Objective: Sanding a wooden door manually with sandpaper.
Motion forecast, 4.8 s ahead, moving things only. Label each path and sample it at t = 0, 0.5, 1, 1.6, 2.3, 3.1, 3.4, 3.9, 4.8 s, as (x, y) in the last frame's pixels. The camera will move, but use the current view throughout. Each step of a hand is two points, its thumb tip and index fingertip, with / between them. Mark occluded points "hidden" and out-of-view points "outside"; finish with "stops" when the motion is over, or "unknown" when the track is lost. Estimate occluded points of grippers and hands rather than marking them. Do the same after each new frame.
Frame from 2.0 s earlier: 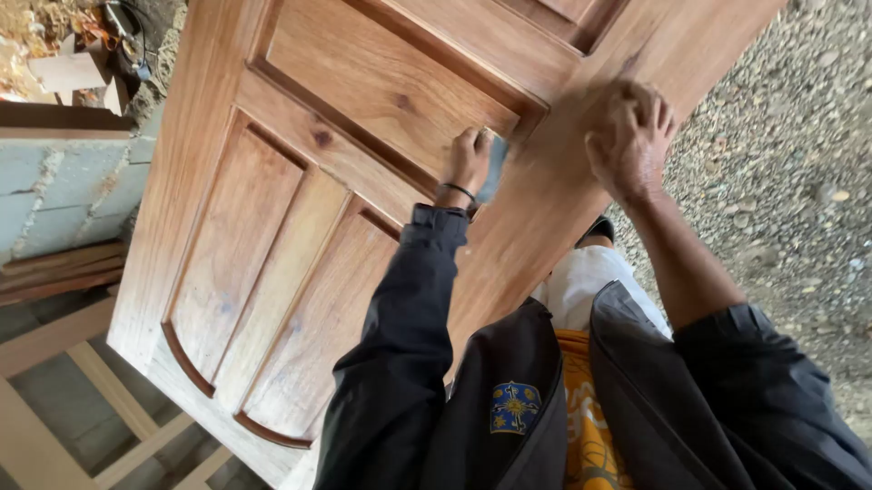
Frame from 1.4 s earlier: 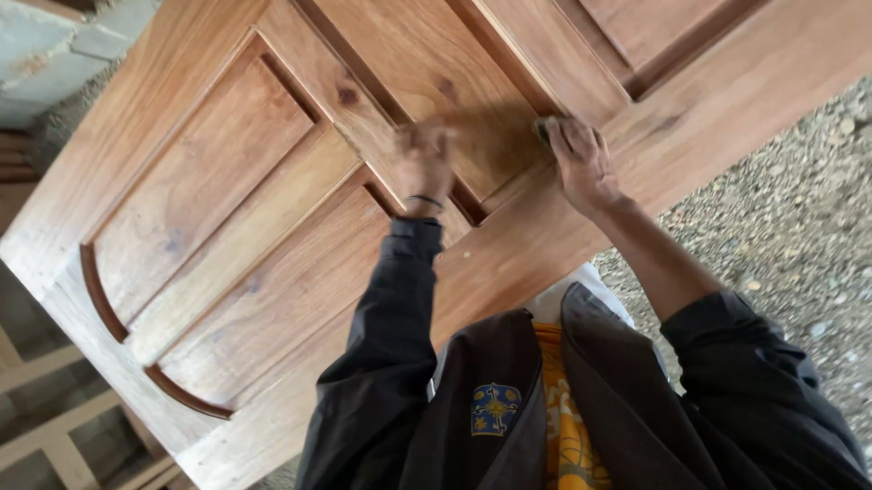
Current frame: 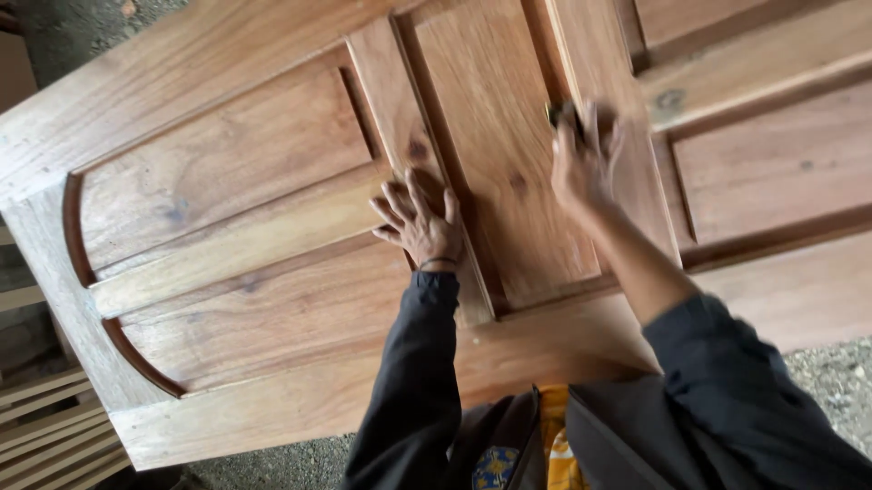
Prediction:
folded grey-blue sandpaper: (559, 116) (560, 126) (525, 5) hidden hidden (603, 229) (603, 237) (569, 147) (548, 84)
right hand: (561, 143)/(564, 110) (564, 145)/(565, 111) (544, 42)/outside outside unknown

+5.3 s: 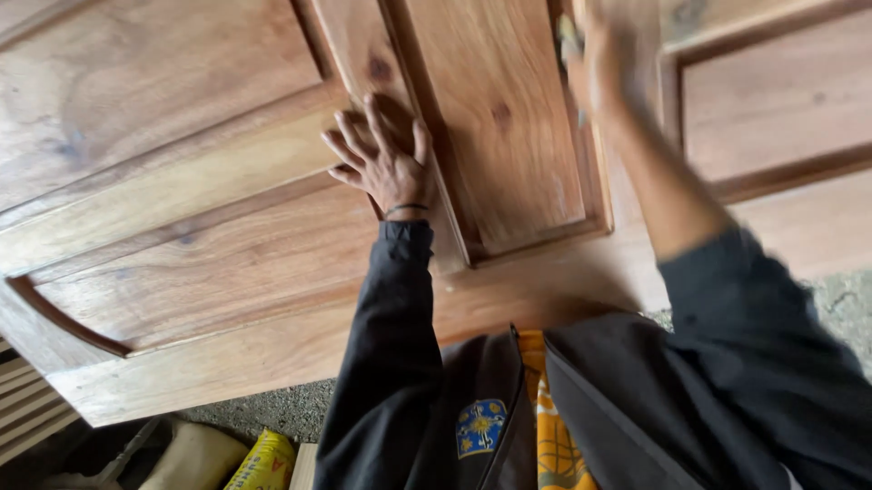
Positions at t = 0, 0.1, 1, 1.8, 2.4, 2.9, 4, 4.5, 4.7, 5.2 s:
folded grey-blue sandpaper: (568, 41) (582, 160) (587, 189) (595, 221) (598, 218) (587, 172) outside outside outside (584, 190)
right hand: (571, 35)/(581, 41) (582, 144)/(594, 152) (582, 195)/(594, 190) (588, 215)/(602, 211) (591, 211)/(605, 203) (584, 176)/(588, 163) outside outside outside (584, 182)/(584, 165)

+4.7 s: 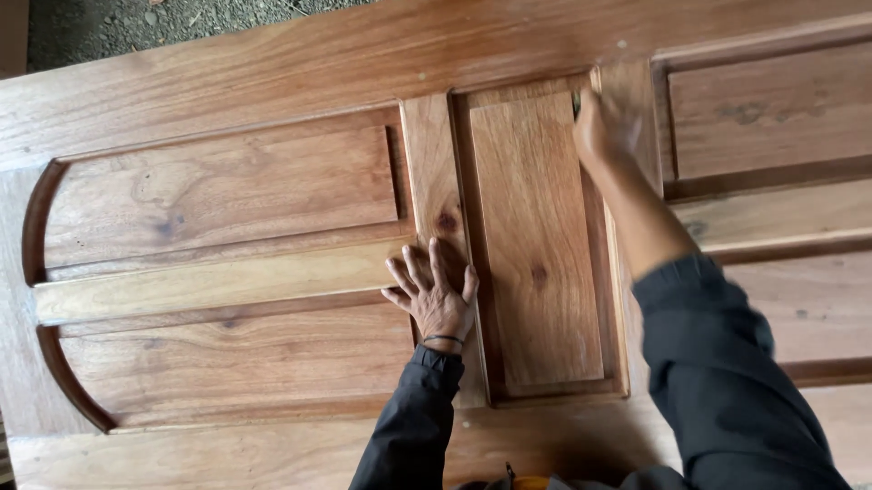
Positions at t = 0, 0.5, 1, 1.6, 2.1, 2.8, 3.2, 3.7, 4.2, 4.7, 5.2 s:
folded grey-blue sandpaper: (578, 103) (603, 351) (601, 352) (601, 335) (586, 224) (604, 304) (614, 350) (588, 291) hidden hidden hidden
right hand: (577, 119)/(582, 115) (604, 343)/(604, 328) (604, 349)/(603, 340) (599, 341)/(605, 337) (592, 229)/(592, 228) unknown

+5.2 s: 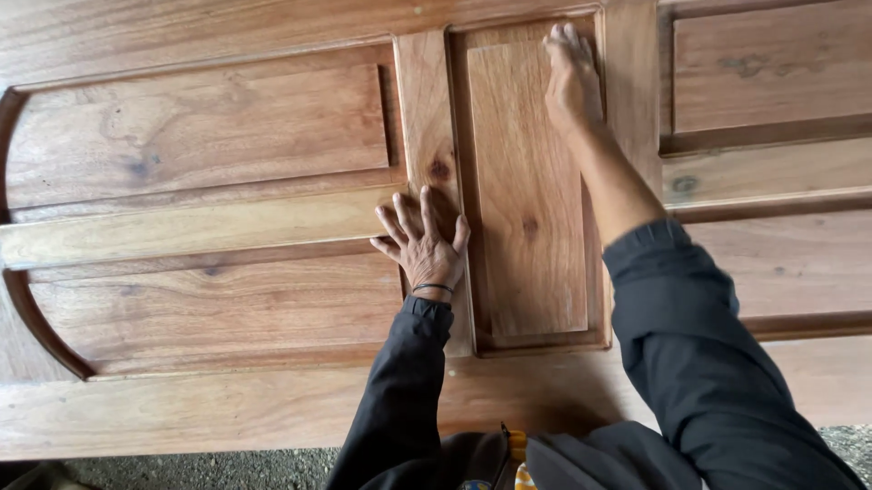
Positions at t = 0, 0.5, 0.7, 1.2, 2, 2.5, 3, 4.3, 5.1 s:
folded grey-blue sandpaper: hidden hidden (587, 248) (574, 218) (553, 167) (548, 181) (541, 203) (492, 81) (515, 243)
left hand: (465, 225)/(426, 192) (461, 224)/(421, 191) (464, 225)/(424, 192) (462, 226)/(424, 191) (463, 224)/(423, 191) (463, 223)/(423, 190) (461, 221)/(423, 189) (444, 217)/(419, 189) (369, 215)/(340, 188)
right hand: (558, 67)/(548, 46) (544, 98)/(541, 69) (545, 231)/(535, 210) (536, 134)/(533, 104) (513, 160)/(508, 155) (505, 177)/(501, 154) (496, 194)/(489, 172) (465, 87)/(454, 59) (479, 235)/(469, 216)

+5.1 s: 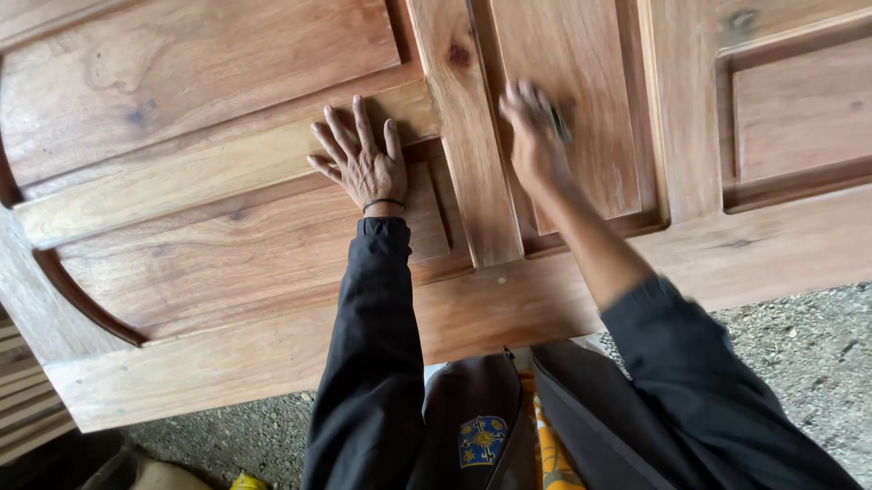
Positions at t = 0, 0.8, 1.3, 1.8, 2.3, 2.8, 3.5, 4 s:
folded grey-blue sandpaper: (557, 122) (603, 225) (616, 221) (632, 231) (644, 220) (665, 226) (653, 120) outside
right hand: (516, 123)/(503, 101) (567, 211)/(555, 195) (577, 204)/(566, 191) (587, 213)/(576, 198) (599, 202)/(591, 184) (620, 206)/(612, 190) (601, 97)/(607, 85) outside

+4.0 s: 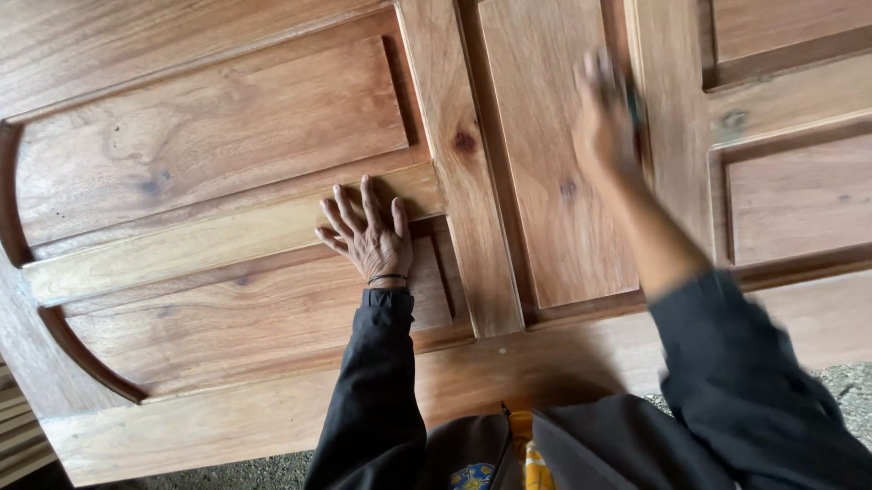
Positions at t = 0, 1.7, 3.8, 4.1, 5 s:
folded grey-blue sandpaper: (631, 102) (537, 91) (519, 282) (531, 247) (544, 179)
right hand: (590, 84)/(591, 50) (499, 87)/(505, 93) (519, 290)/(520, 268) (522, 265)/(522, 240) (556, 208)/(535, 203)

